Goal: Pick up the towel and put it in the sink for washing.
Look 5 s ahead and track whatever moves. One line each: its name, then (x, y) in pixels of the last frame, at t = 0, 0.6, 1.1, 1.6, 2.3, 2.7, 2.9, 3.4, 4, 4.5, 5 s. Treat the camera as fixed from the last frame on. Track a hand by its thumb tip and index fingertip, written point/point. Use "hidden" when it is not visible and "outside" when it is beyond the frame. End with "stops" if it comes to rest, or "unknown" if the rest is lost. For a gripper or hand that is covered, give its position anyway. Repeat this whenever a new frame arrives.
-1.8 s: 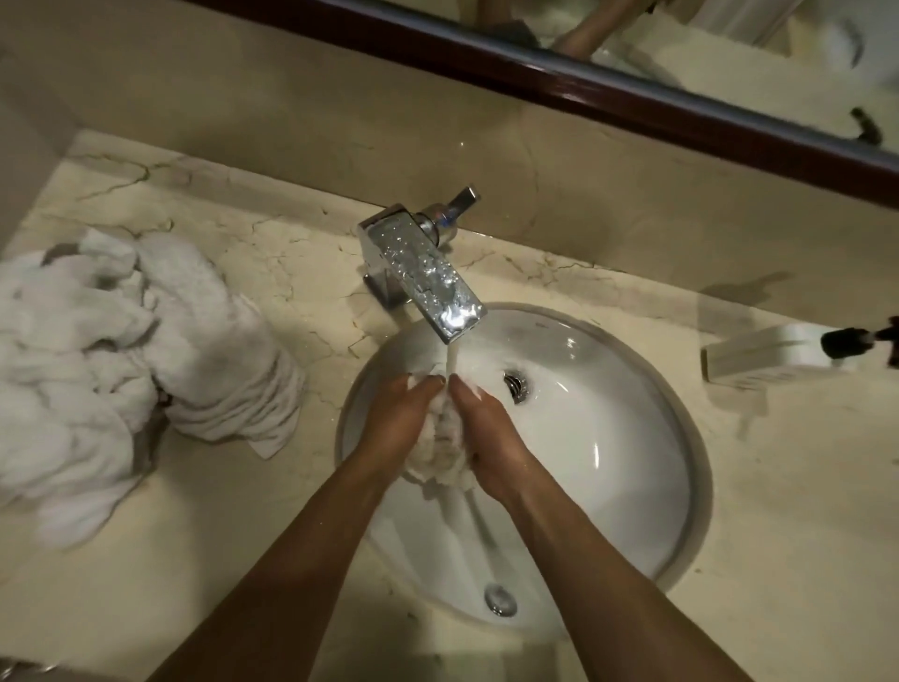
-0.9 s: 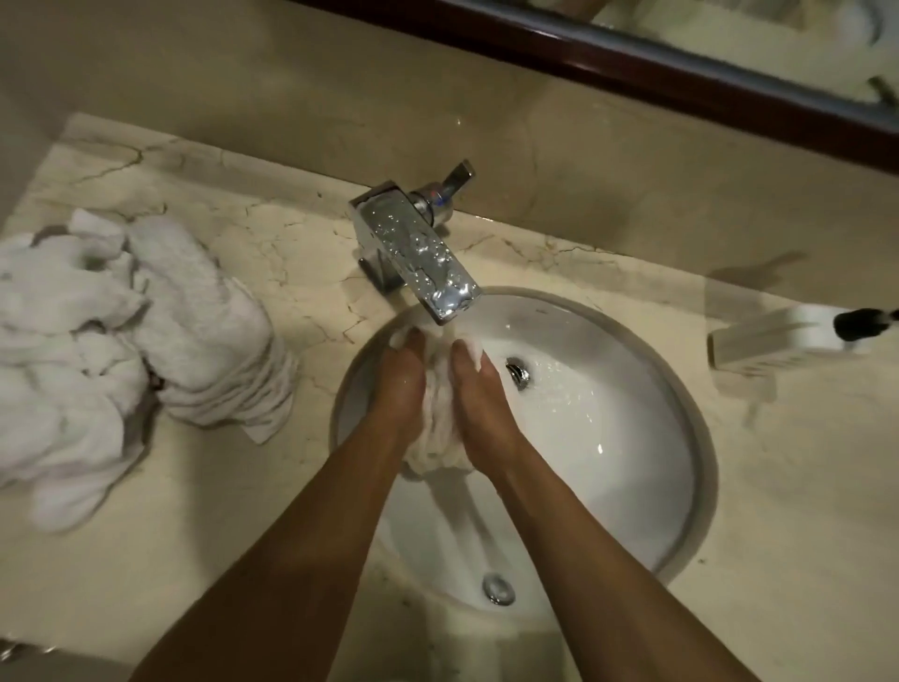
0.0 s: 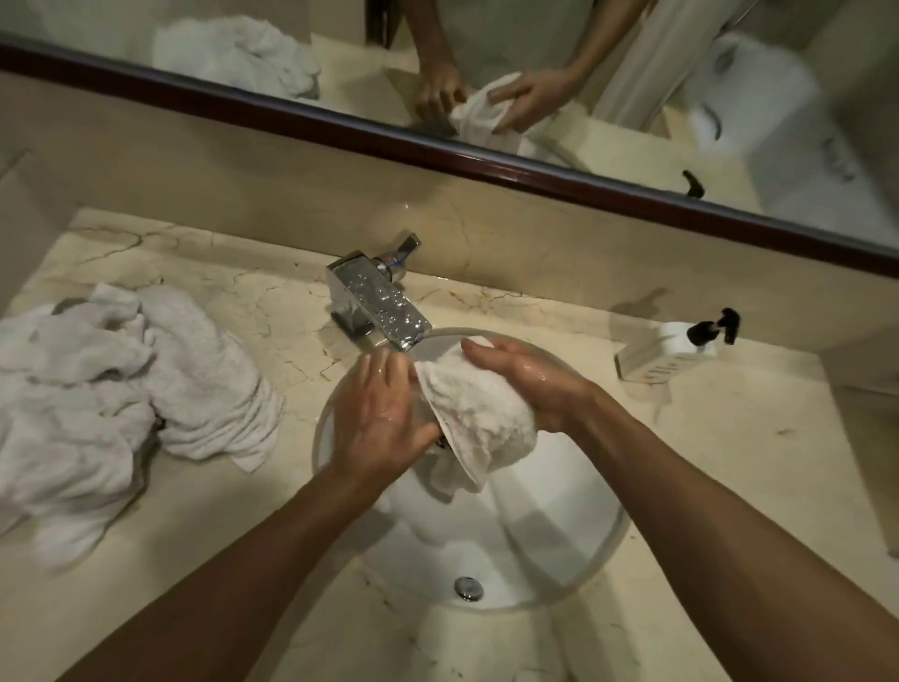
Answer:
white towel with dark blue emblem: (475, 413) (488, 419) (492, 388) (487, 382) (506, 380) (443, 385) (410, 433) (489, 430) (430, 410) (412, 450) (410, 458)
left hand: (444, 420)/(407, 368) (504, 393)/(505, 388) (484, 392)/(492, 359) (509, 340)/(518, 318) (518, 335)/(520, 304) (407, 336)/(437, 324) (339, 400)/(373, 395) (478, 435)/(458, 359) (421, 368)/(441, 377) (385, 367)/(406, 378) (404, 403)/(386, 400)
right hand: (456, 349)/(448, 368) (469, 400)/(485, 369) (497, 383)/(498, 345) (486, 385)/(490, 343) (500, 349)/(510, 315) (426, 450)/(440, 408) (454, 463)/(439, 421) (456, 387)/(445, 401) (428, 381)/(421, 395) (363, 371)/(396, 391) (361, 384)/(377, 413)

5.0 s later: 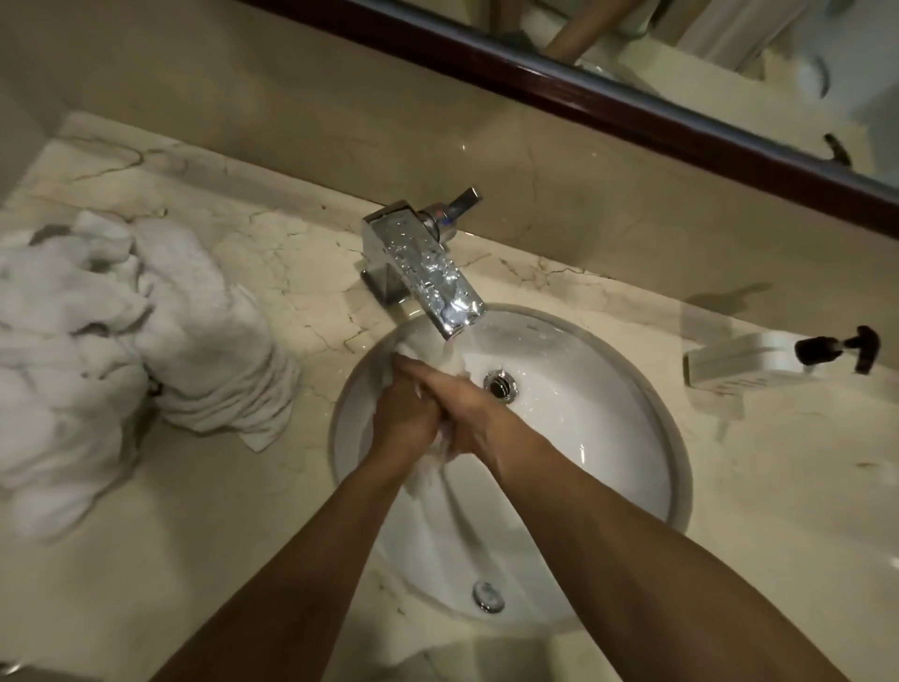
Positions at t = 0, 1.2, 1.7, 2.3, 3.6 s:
white towel with dark blue emblem: (437, 447) (523, 490) (499, 480) (506, 466) (508, 443)
left hand: (436, 384)/(414, 375) (543, 406)/(537, 436) (507, 410)/(492, 405) (498, 482)/(484, 430) (481, 420)/(472, 407)
right hand: (391, 360)/(404, 392) (498, 533)/(490, 525) (479, 533)/(481, 510) (549, 432)/(497, 421) (551, 409)/(562, 412)

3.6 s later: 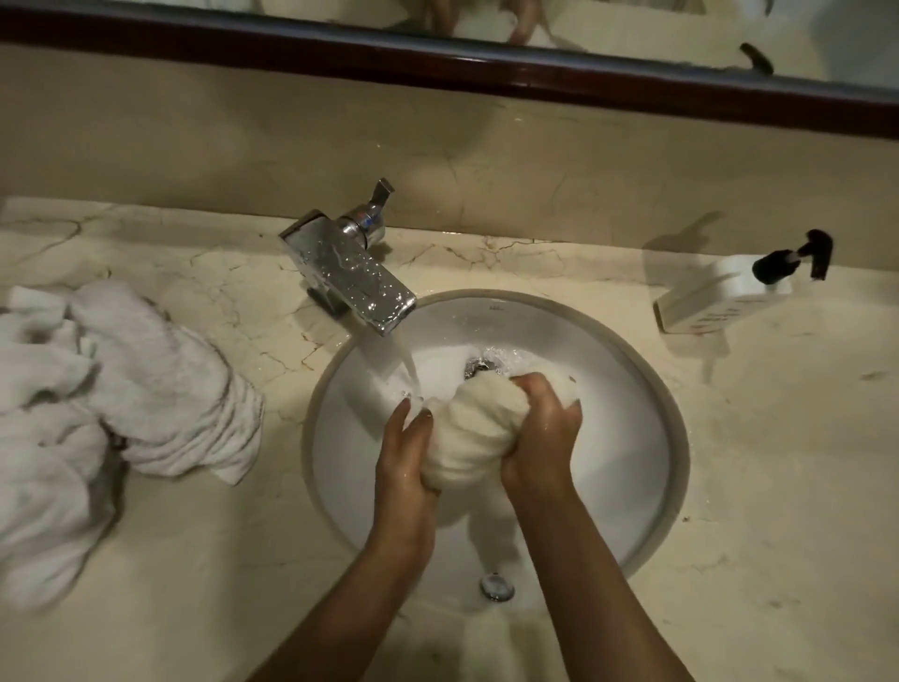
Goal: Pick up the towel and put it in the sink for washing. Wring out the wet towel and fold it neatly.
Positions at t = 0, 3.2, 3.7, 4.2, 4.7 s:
white towel with dark blue emblem: (475, 426) (478, 450) (481, 442) (520, 443) (529, 454)
chrome faucet lever handle: (378, 200) (378, 200) (384, 219) (387, 234) (387, 234)
left hand: (438, 409)/(439, 398) (452, 374)/(449, 393) (423, 210)/(406, 221) (582, 399)/(538, 292) (554, 484)/(510, 408)
right hand: (511, 383)/(522, 384) (477, 382)/(509, 367) (511, 360)/(539, 355) (551, 356)/(550, 368) (551, 389)/(555, 385)

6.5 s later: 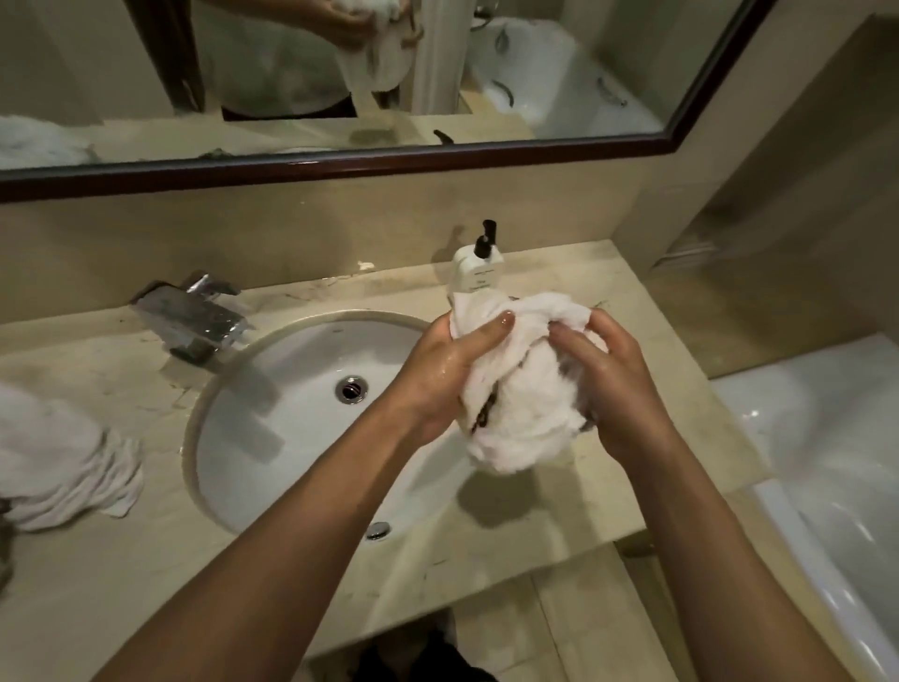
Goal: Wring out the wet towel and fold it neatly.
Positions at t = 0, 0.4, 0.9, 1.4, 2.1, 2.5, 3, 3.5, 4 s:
white towel with dark blue emblem: (523, 382) (564, 411) (549, 412) (529, 406) (543, 369) (508, 353) (527, 332) (512, 356) (498, 266)
left hand: (512, 320)/(518, 318) (536, 306)/(542, 309) (549, 321)/(537, 317) (509, 328)/(510, 336) (535, 382)/(533, 339) (513, 280)/(524, 294) (530, 233)/(515, 230) (462, 258)/(457, 204) (479, 231)/(493, 150)
right hand: (550, 326)/(543, 325) (592, 386)/(583, 363) (556, 403)/(592, 372) (567, 441)/(567, 432) (574, 329)/(531, 343) (536, 376)/(553, 372) (522, 340)/(523, 327) (593, 245)/(554, 254) (500, 274)/(508, 235)

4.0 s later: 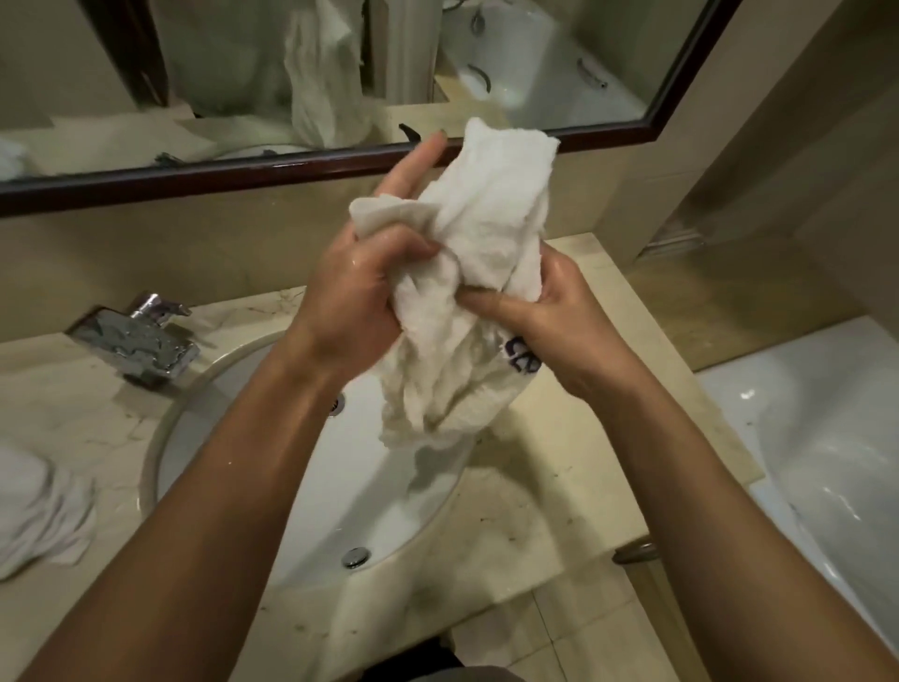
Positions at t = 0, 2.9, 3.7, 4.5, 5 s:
white towel with dark blue emblem: (461, 288) hidden (583, 353) (549, 424) (555, 437)

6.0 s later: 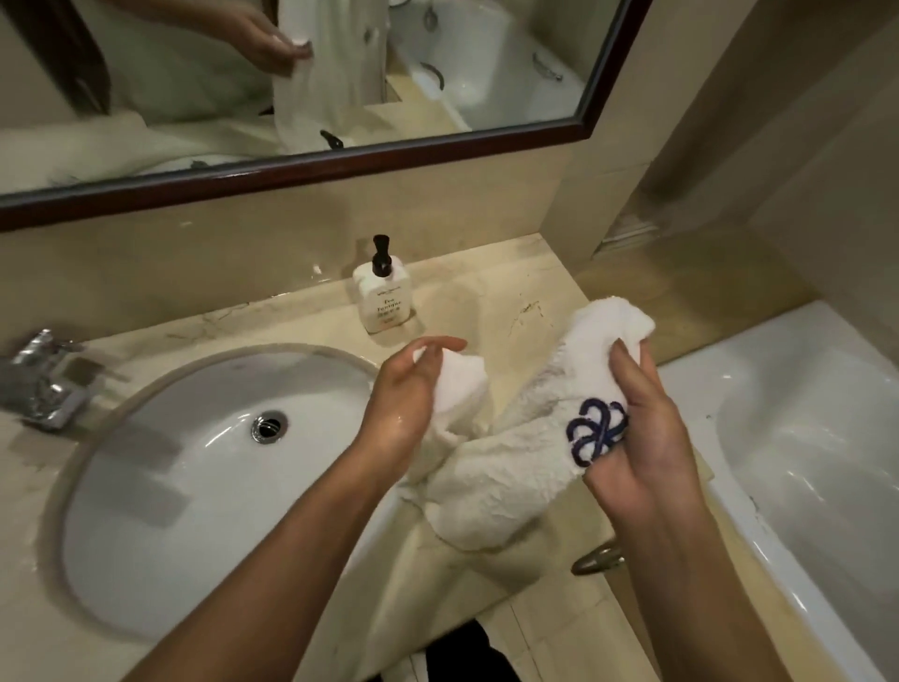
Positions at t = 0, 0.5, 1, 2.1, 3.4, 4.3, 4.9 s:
white towel with dark blue emblem: (513, 443) (532, 407) (532, 390) (478, 416) (479, 412) (457, 420) (422, 319)
left hand: (431, 342)/(466, 345) (521, 386)/(507, 345) (547, 418)/(512, 353) (456, 329)/(456, 343) (412, 330)/(432, 337) (427, 330)/(425, 339) (380, 121)/(360, 132)
right hand: (604, 346)/(603, 317) (577, 336)/(519, 334) (581, 335)/(548, 321) (466, 351)/(487, 337) (475, 341)/(470, 348) (435, 386)/(450, 291) (443, 321)/(485, 296)

